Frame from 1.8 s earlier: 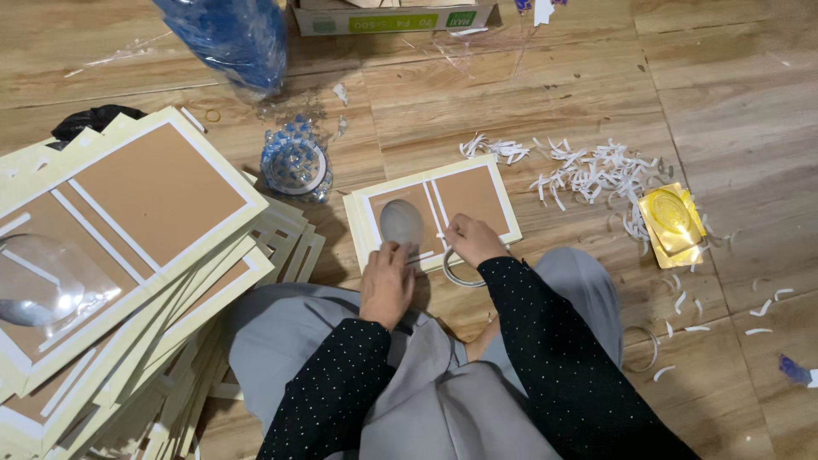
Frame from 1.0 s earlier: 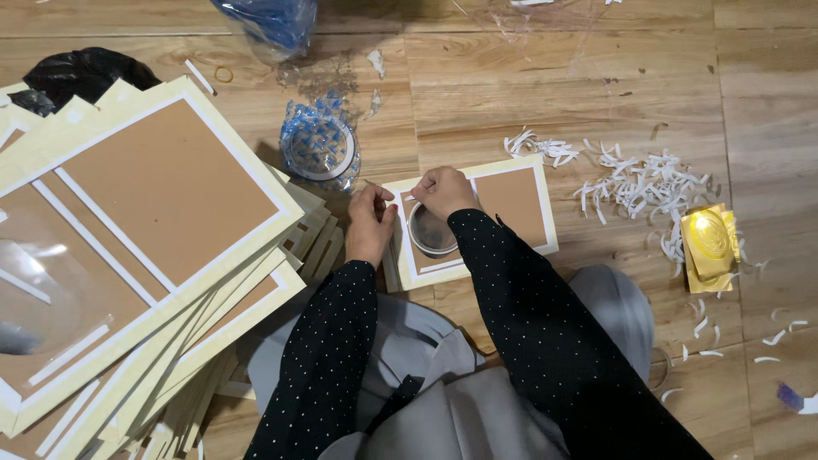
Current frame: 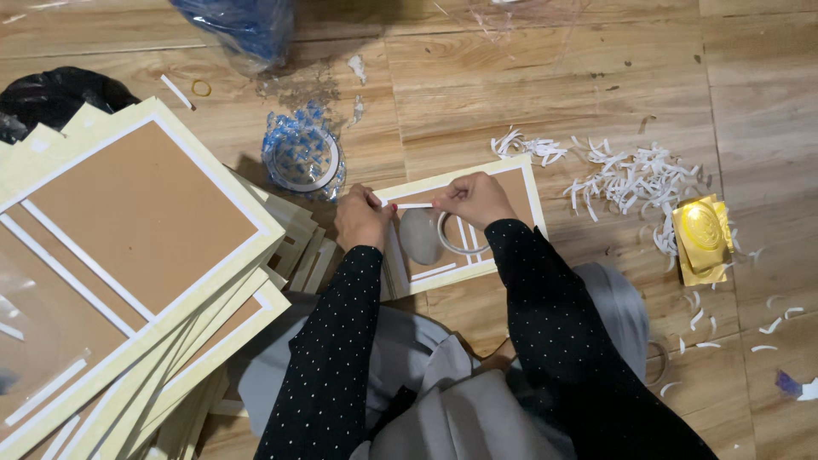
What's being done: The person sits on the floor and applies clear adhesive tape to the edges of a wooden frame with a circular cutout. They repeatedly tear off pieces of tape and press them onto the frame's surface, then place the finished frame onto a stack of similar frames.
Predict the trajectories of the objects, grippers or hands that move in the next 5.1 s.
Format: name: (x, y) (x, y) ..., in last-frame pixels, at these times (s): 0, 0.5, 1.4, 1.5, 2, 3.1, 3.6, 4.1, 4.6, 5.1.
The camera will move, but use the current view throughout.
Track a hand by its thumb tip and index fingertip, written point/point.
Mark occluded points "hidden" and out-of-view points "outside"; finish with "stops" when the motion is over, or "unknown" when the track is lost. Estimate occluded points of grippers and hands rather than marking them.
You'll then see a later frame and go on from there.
roll of white tape: (461, 230) (460, 226) (471, 213) (484, 203) (536, 290) (473, 297) (436, 307) (434, 311) (445, 315) (478, 302)
cream and brown frame with oval window: (460, 225) (460, 225) (460, 225) (460, 225) (459, 222) hidden (26, 296) stops
left hand: (391, 210)/(379, 207) (389, 208)/(379, 206) (415, 222)/(432, 198) (415, 221)/(432, 199) (404, 276)/(381, 245) unknown
right hand: (437, 207)/(442, 202) (441, 196)/(444, 191) (439, 188)/(444, 189) (441, 184)/(441, 185) (523, 234)/(548, 223) (456, 277)/(458, 272) (419, 274)/(421, 270) (420, 274)/(422, 274) (428, 295)/(440, 276) (458, 279)/(462, 273)

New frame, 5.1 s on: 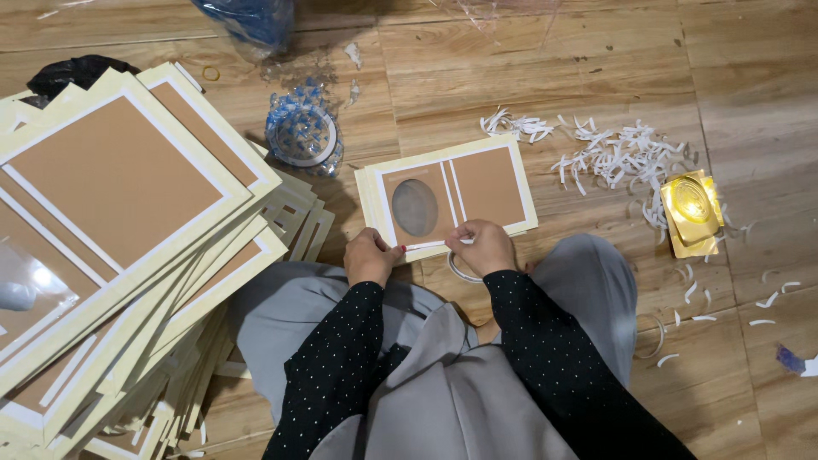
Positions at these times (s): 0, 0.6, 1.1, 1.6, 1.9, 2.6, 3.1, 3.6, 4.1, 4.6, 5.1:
roll of white tape: (468, 266) (466, 266) (464, 261) (489, 259) (485, 280) (423, 198) (418, 200) (421, 194) (444, 193) (447, 204) (447, 194)
left hand: (401, 250)/(385, 251) (401, 251)/(385, 251) (425, 262)/(437, 241) (423, 261)/(441, 236) (426, 257)/(422, 234) (369, 185)/(368, 177) (369, 182)/(366, 175) (382, 175)/(367, 174) stops
right hand: (449, 243)/(453, 238) (445, 239)/(452, 235) (444, 237)/(452, 235) (455, 217)/(467, 206) (461, 223)/(477, 211) (398, 172)/(403, 173) (396, 174)/(399, 176) (395, 171)/(402, 159) (421, 168)/(429, 168) (430, 179)/(435, 176) (429, 171)/(433, 168)

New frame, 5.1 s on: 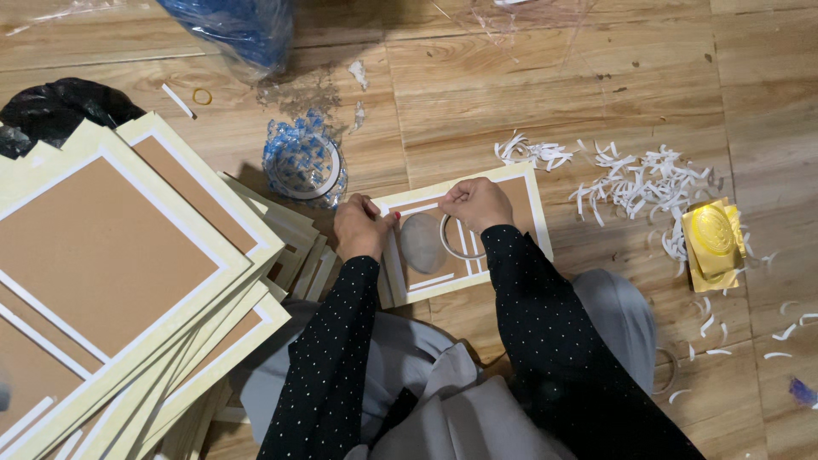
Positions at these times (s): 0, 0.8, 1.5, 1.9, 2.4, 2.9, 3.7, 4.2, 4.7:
roll of white tape: (463, 236) (485, 220) (536, 312) (539, 310) (536, 298) (539, 305) (548, 306) (491, 330) (501, 329)
cream and brown frame with oval window: (464, 234) (464, 234) (462, 231) (463, 235) (462, 233) (461, 240) (368, 205) (43, 233) (43, 233)
left hand: (395, 216)/(378, 216) (420, 234)/(434, 212) (406, 289)/(381, 257) (406, 279)/(394, 265) (400, 293)/(391, 269) (403, 306)/(389, 288) (292, 315)/(272, 283) (177, 387)/(114, 368) (394, 206)/(388, 189)
right hand: (444, 212)/(448, 206) (442, 203)/(438, 204) (529, 253)/(554, 244) (536, 264)/(558, 248) (532, 267)/(551, 242) (531, 279)/(549, 250) (549, 265)/(546, 259) (468, 294)/(476, 252) (472, 299)/(475, 253)

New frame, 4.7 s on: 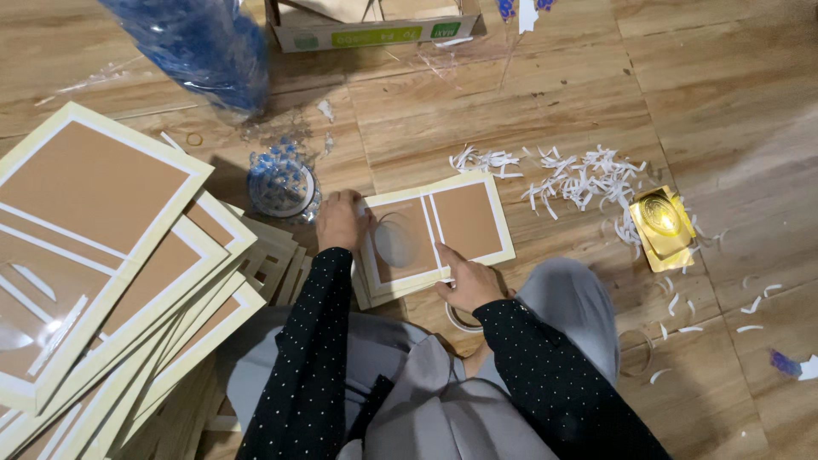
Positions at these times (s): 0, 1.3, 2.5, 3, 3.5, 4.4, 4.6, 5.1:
roll of white tape: (467, 312) (415, 309) (444, 311) (446, 296) (445, 298) (452, 292) (470, 285) (473, 297)
left hand: (366, 217)/(360, 204) (375, 295)/(364, 288) (384, 288)/(362, 284) (384, 289)/(362, 285) (384, 289)/(363, 285) (399, 291)/(402, 275) (406, 299)/(415, 278) (409, 297)/(419, 274)
right hand: (437, 286)/(437, 247) (392, 287)/(397, 286) (419, 290)/(423, 285) (426, 275)/(429, 271) (427, 274)/(430, 269) (425, 274)/(429, 274) (423, 273)/(429, 274) (433, 250)/(451, 243)

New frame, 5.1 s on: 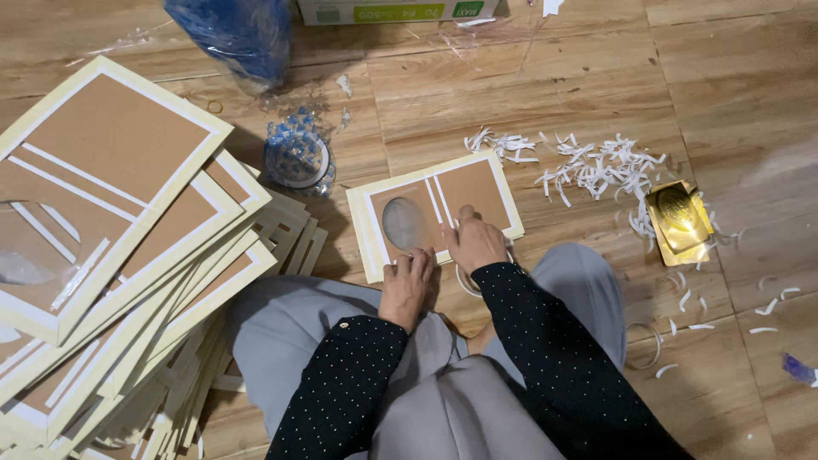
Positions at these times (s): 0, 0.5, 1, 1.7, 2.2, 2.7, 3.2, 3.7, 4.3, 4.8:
roll of white tape: (481, 275) (462, 254) (420, 218) (406, 217) (419, 227) (429, 225) (434, 216) (429, 213) (464, 175) (510, 269)
left hand: (416, 271)/(428, 250) (400, 271)/(394, 243) (361, 210)/(357, 202) (367, 201)/(357, 201) (375, 199)/(358, 200) (373, 199)/(356, 200) (374, 198)/(357, 200) (375, 197)/(356, 197) (392, 208)/(401, 184) (388, 261)/(367, 234)
right hand: (443, 226)/(462, 221) (445, 228)/(451, 226) (398, 196)/(400, 195) (382, 194)/(385, 196) (383, 207)/(389, 201) (411, 197)/(413, 199) (417, 189)/(420, 188) (414, 184)/(417, 183) (425, 176)/(423, 177) (494, 221)/(520, 215)

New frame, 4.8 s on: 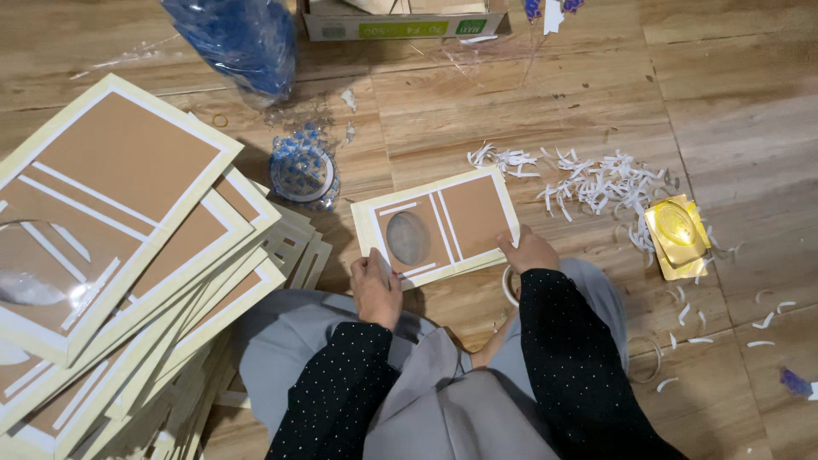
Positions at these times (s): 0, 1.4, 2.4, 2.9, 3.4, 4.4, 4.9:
roll of white tape: (514, 285) (460, 291) (427, 307) (448, 307) (448, 298) (454, 300) (455, 300)
cream and brown frame with oval window: (444, 227) (38, 237) (58, 234) stops
left hand: (393, 277)/(371, 250) outside (385, 289)/(379, 282) (393, 283)/(377, 282) (394, 283)/(377, 283) (394, 283)/(378, 282) (411, 291)/(420, 270)
right hand: (498, 237)/(523, 230) (440, 277)/(441, 270) (407, 278)/(408, 275) (402, 289)/(405, 269) (431, 284)/(437, 277) (435, 273)/(441, 268) (437, 272)/(441, 269)

